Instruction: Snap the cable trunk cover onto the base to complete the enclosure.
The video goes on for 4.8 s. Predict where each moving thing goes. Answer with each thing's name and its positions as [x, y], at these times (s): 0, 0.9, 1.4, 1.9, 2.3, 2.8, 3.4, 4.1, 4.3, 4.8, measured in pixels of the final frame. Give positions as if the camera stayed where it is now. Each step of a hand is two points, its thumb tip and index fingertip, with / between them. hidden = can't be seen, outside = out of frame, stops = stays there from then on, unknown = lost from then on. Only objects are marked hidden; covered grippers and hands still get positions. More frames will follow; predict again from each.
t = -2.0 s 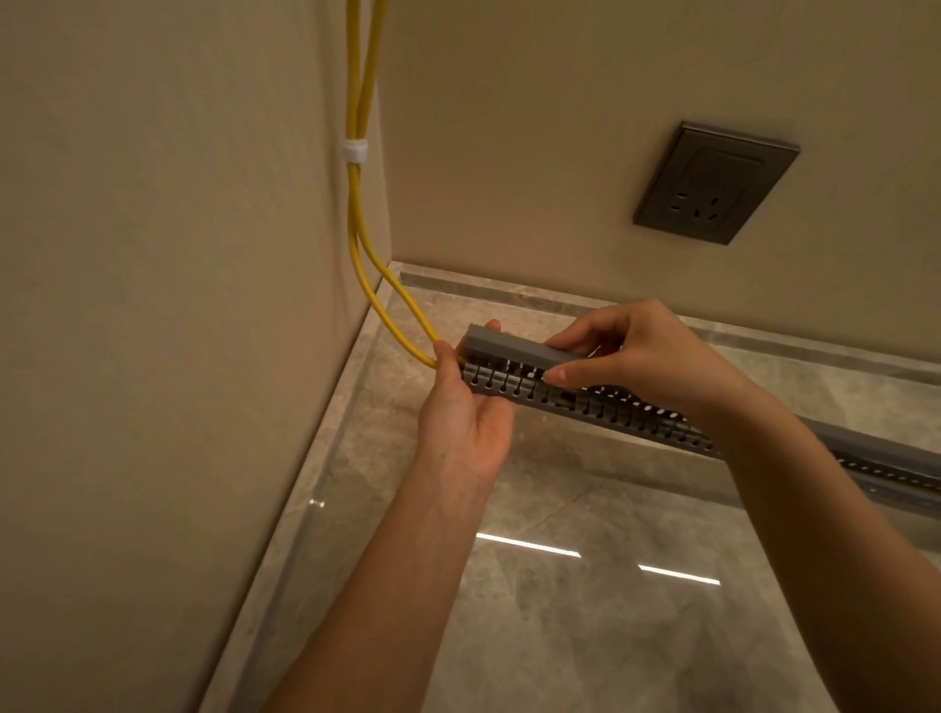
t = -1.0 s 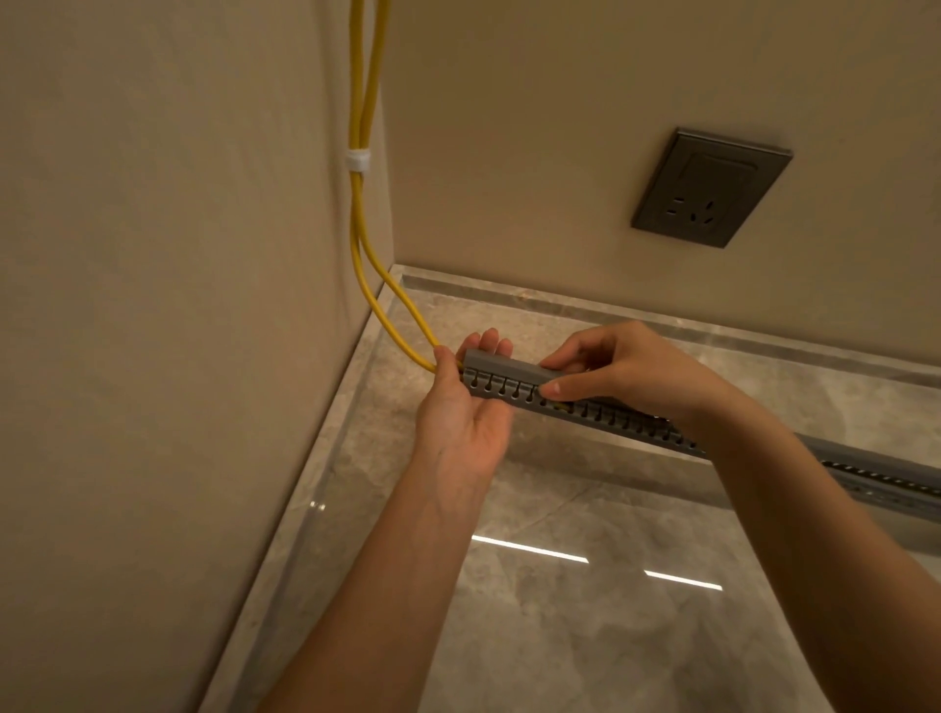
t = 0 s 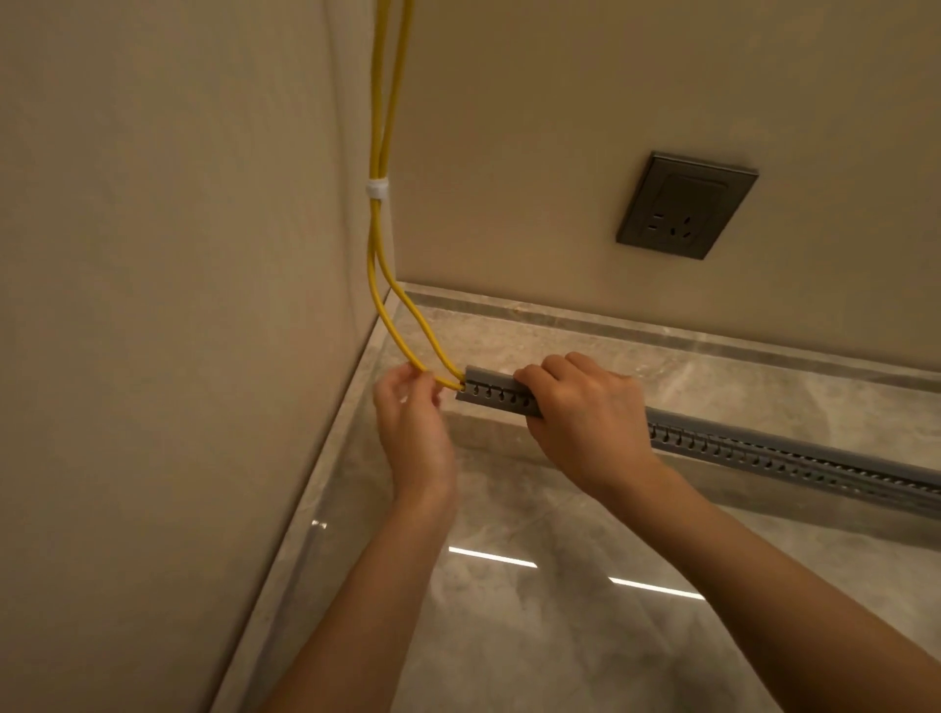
grey cable trunk cover: [706, 426] [726, 438] [736, 437] [738, 443] [736, 451] [739, 447] [727, 446] [728, 459] stops
grey slotted cable trunk base: [706, 448] [724, 458] [733, 456] [736, 463] [733, 473] [736, 468] [725, 467] [725, 478] [738, 481] [736, 484]
left hand: [433, 372]/[430, 364] [482, 399]/[487, 372] [487, 377]/[511, 373] [492, 386]/[504, 380] [492, 401]/[498, 403] [486, 385]/[487, 382] [470, 392]/[471, 390] [545, 424]/[537, 412] [546, 432]/[534, 419] [547, 430]/[530, 422]
right hand: [539, 395]/[530, 387] [545, 412]/[544, 401] [551, 384]/[539, 387] [551, 389]/[542, 395] [543, 405]/[537, 414] [539, 400]/[530, 389] [580, 422]/[578, 410] [568, 446]/[564, 426] [602, 437]/[591, 422] [596, 442]/[596, 434]

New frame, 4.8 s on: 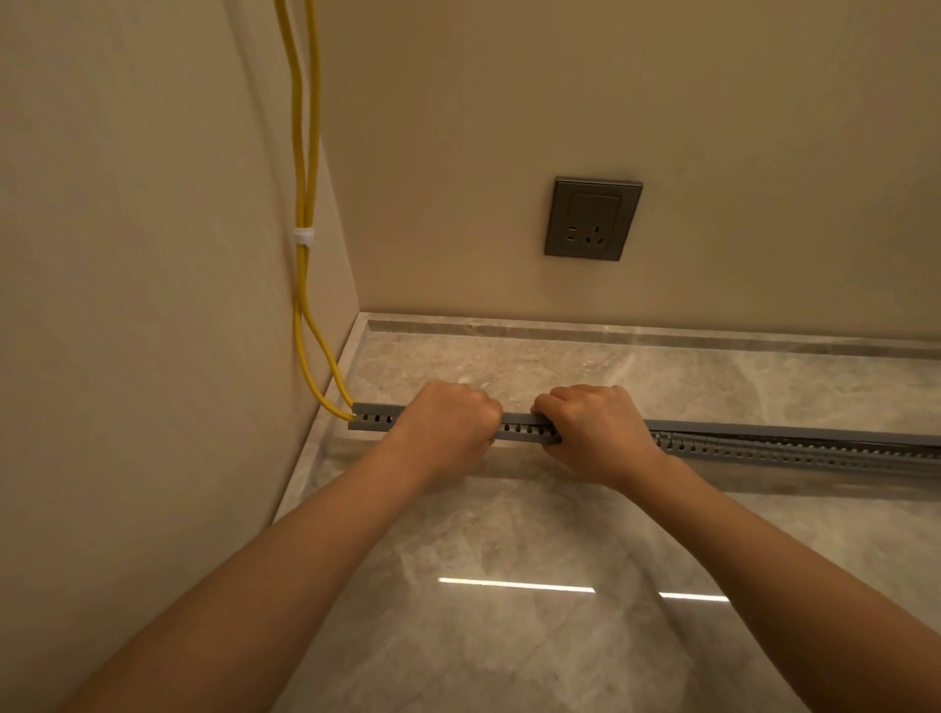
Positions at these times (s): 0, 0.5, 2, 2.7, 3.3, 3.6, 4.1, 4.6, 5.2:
grey cable trunk cover: [654, 425] [666, 431] [698, 439] [752, 438] [767, 442] [715, 443] [658, 442] [718, 441] [687, 438]
grey slotted cable trunk base: [662, 442] [672, 451] [713, 462] [760, 456] [776, 460] [714, 458] [656, 458] [718, 458] [690, 454]
left hand: [496, 418]/[482, 414] [516, 425]/[510, 411] [559, 452]/[542, 438] [576, 458]/[567, 425] [593, 443]/[593, 428] [593, 448]/[587, 431] [588, 448]/[580, 438] [634, 443]/[638, 431] [628, 456]/[621, 427]
right hand: [542, 424]/[542, 419] [545, 447]/[543, 419] [591, 454]/[575, 420] [642, 443]/[644, 437] [650, 453]/[642, 436] [677, 464]/[675, 439] [656, 457]/[656, 428] [664, 464]/[665, 442] [719, 462]/[718, 441]

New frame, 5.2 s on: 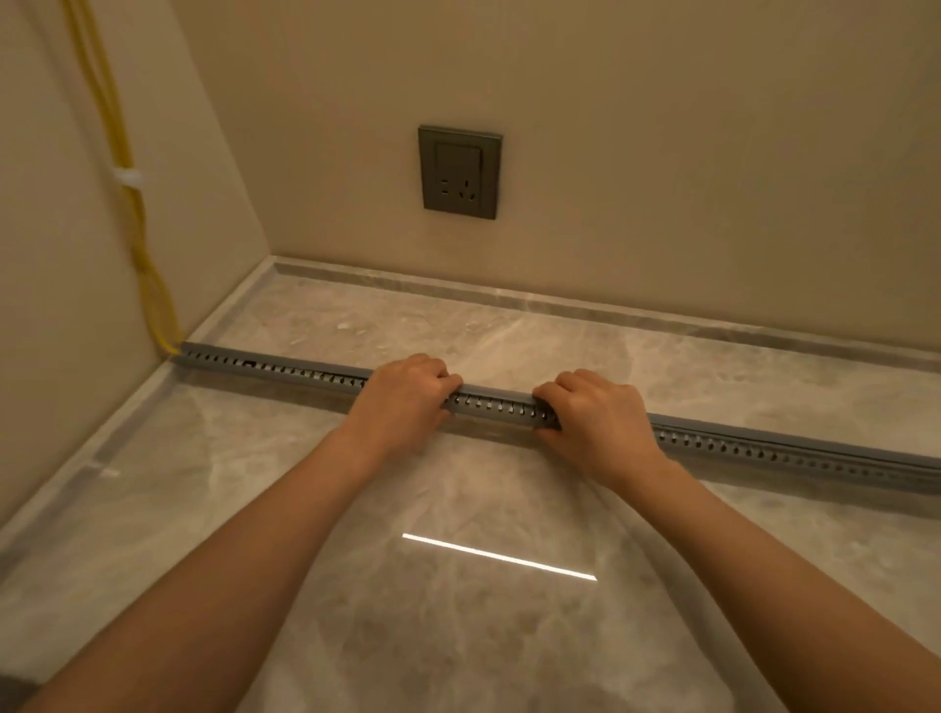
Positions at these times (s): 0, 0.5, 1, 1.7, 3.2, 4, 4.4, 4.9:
grey cable trunk cover: [515, 397] [514, 397] [538, 405] [551, 410] [603, 423] [615, 425] [625, 425] [649, 428]
grey slotted cable trunk base: [515, 413] [515, 413] [536, 421] [550, 427] [600, 440] [614, 441] [625, 442] [647, 444]
left hand: [450, 406]/[456, 380] [452, 402]/[455, 386] [533, 411]/[516, 395] [526, 415]/[510, 398] [582, 431]/[571, 421] [585, 432]/[574, 419] [616, 449]/[609, 413] [639, 461]/[629, 432]
right hand: [541, 424]/[545, 404] [531, 419]/[534, 399] [541, 435]/[546, 403] [595, 443]/[600, 415] [651, 458]/[666, 423] stops

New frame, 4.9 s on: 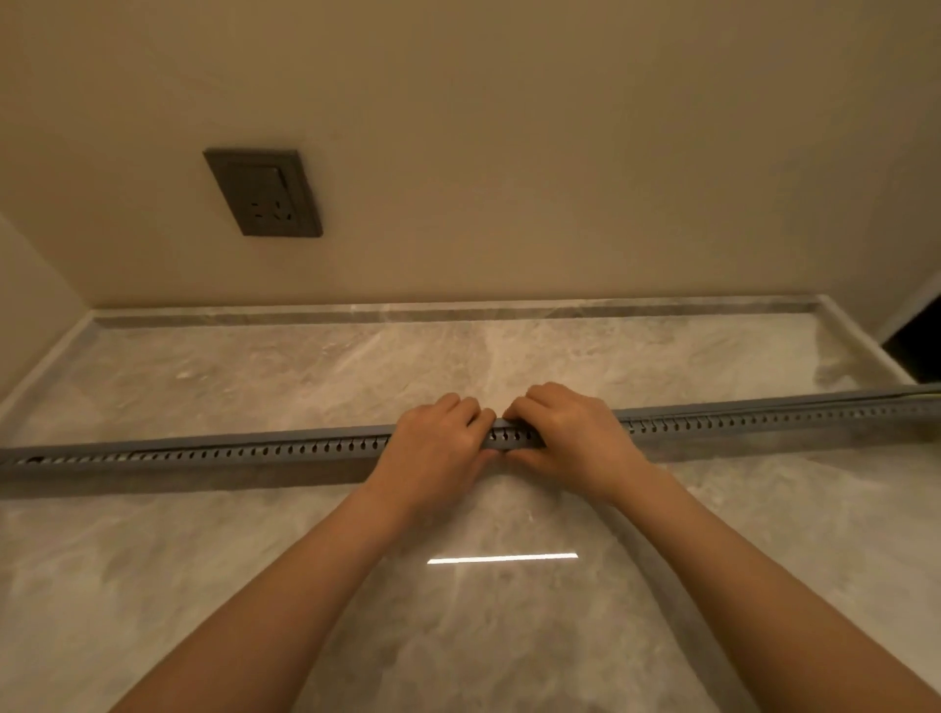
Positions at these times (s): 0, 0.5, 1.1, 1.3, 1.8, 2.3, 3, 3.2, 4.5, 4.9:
grey cable trunk cover: [497, 423] [457, 423] [498, 413] [506, 408] [512, 415] [513, 416] [545, 420] [541, 419] [517, 424] [566, 424]
grey slotted cable trunk base: [497, 440] [455, 440] [502, 428] [511, 424] [515, 432] [515, 434] [552, 437] [545, 437] [511, 442] [569, 440]
left hand: [492, 458]/[479, 432] [492, 454]/[478, 429] [503, 437]/[493, 408] [514, 428]/[494, 402] [549, 424]/[535, 421] [566, 433]/[546, 411] [552, 439]/[539, 419] [582, 442]/[567, 400] [622, 432]/[607, 411] [619, 436]/[609, 408]
right hand: [499, 447]/[513, 419] [550, 449]/[556, 409] [556, 387]/[570, 404] [557, 382]/[569, 399] [563, 390]/[574, 409] [622, 440]/[610, 399] [625, 436]/[618, 407] [625, 438]/[618, 409] [688, 446]/[682, 403] [694, 445]/[691, 412]

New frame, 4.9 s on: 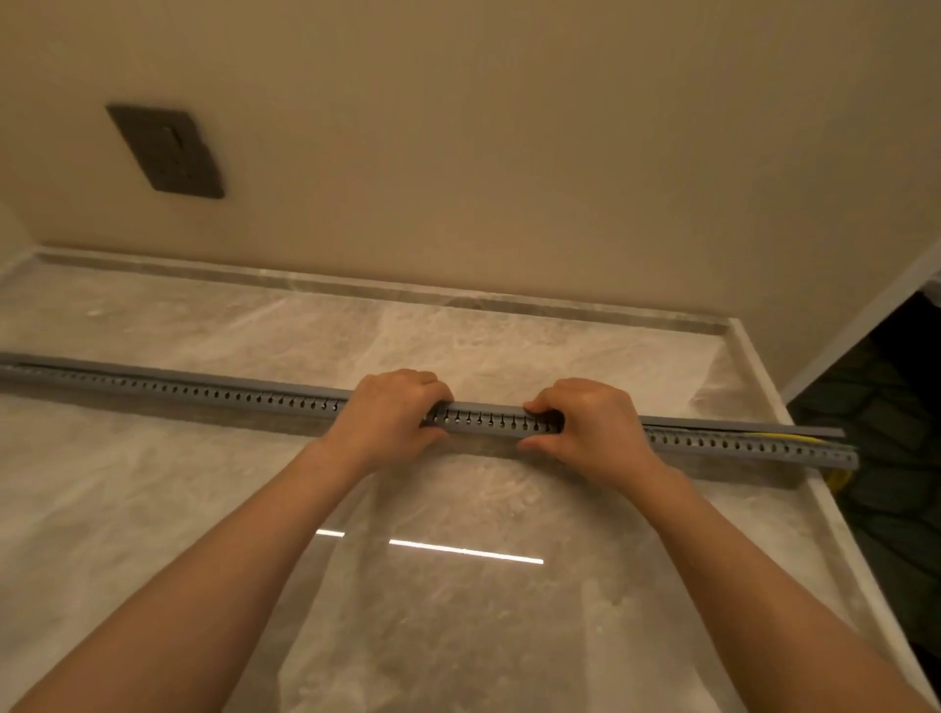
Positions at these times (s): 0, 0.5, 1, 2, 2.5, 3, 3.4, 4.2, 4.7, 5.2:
grey cable trunk cover: [397, 401] [408, 401] [429, 403] [420, 400] [457, 405] [473, 410] [475, 411] [497, 412] [538, 417] [542, 418]
grey slotted cable trunk base: [397, 418] [409, 418] [426, 419] [416, 417] [456, 422] [469, 425] [470, 427] [493, 428] [536, 433] [540, 436]
left hand: [451, 422]/[452, 394] [466, 420]/[455, 403] [522, 417]/[519, 404] [516, 419]/[510, 407] [591, 428]/[584, 409] [594, 432]/[579, 413] [592, 434]/[576, 418] [620, 439]/[600, 422] [690, 447]/[671, 429] [688, 448]/[667, 430]
right hand: [518, 441]/[527, 409] [516, 440]/[525, 410] [525, 434]/[536, 413] [584, 438]/[588, 415] [589, 435]/[593, 418] [631, 452]/[616, 413] [680, 460]/[681, 421] [680, 451]/[678, 423] [692, 458]/[695, 436] [792, 481]/[776, 436]

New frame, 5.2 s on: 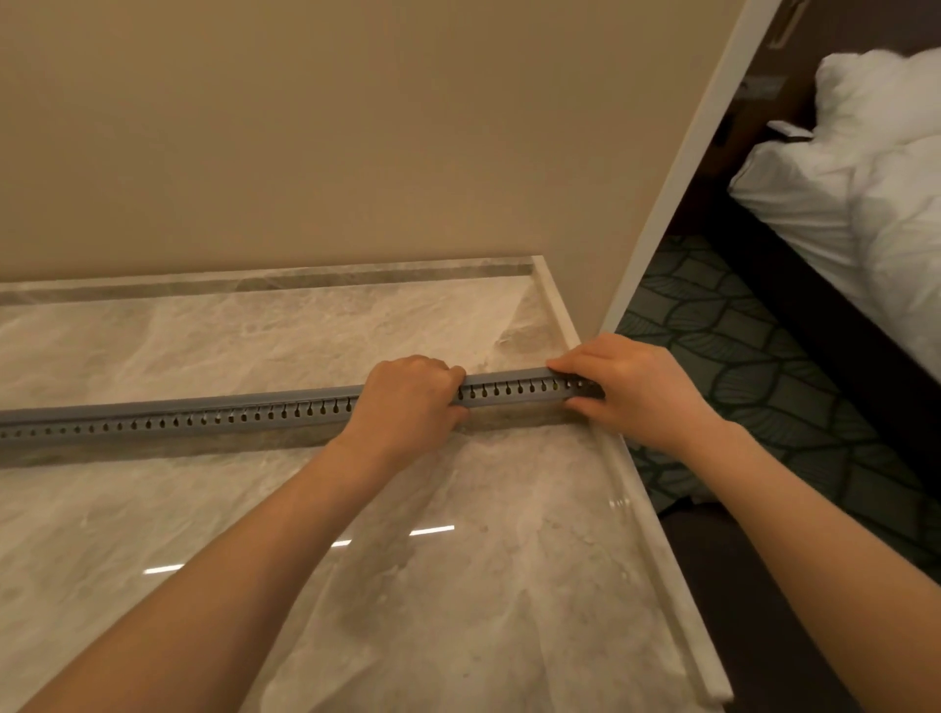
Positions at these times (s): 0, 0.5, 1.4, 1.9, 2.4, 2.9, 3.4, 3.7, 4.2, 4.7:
grey cable trunk cover: [316, 394] [317, 395] [364, 386] [367, 388] [368, 395] [371, 399] [365, 404] [345, 404] [325, 405] [286, 410]
grey slotted cable trunk base: [316, 413] [317, 414] [364, 404] [367, 407] [368, 413] [370, 417] [364, 421] [345, 422] [325, 423] [287, 428]
left hand: [473, 392]/[457, 378] [472, 393]/[455, 380] [560, 384]/[543, 370] [555, 384]/[537, 379] [558, 386]/[540, 386] [521, 393]/[529, 379] [514, 393]/[525, 378] [485, 402]/[492, 376] [369, 426]/[368, 403] [250, 437]/[252, 418]
right hand: [570, 402]/[551, 362] [586, 391]/[579, 370] [590, 394]/[599, 368] [608, 380]/[630, 371] [618, 392]/[642, 375] [616, 390]/[645, 391] [618, 379]/[640, 393] [617, 367]/[634, 385] [594, 386]/[601, 392] [360, 430]/[390, 401]

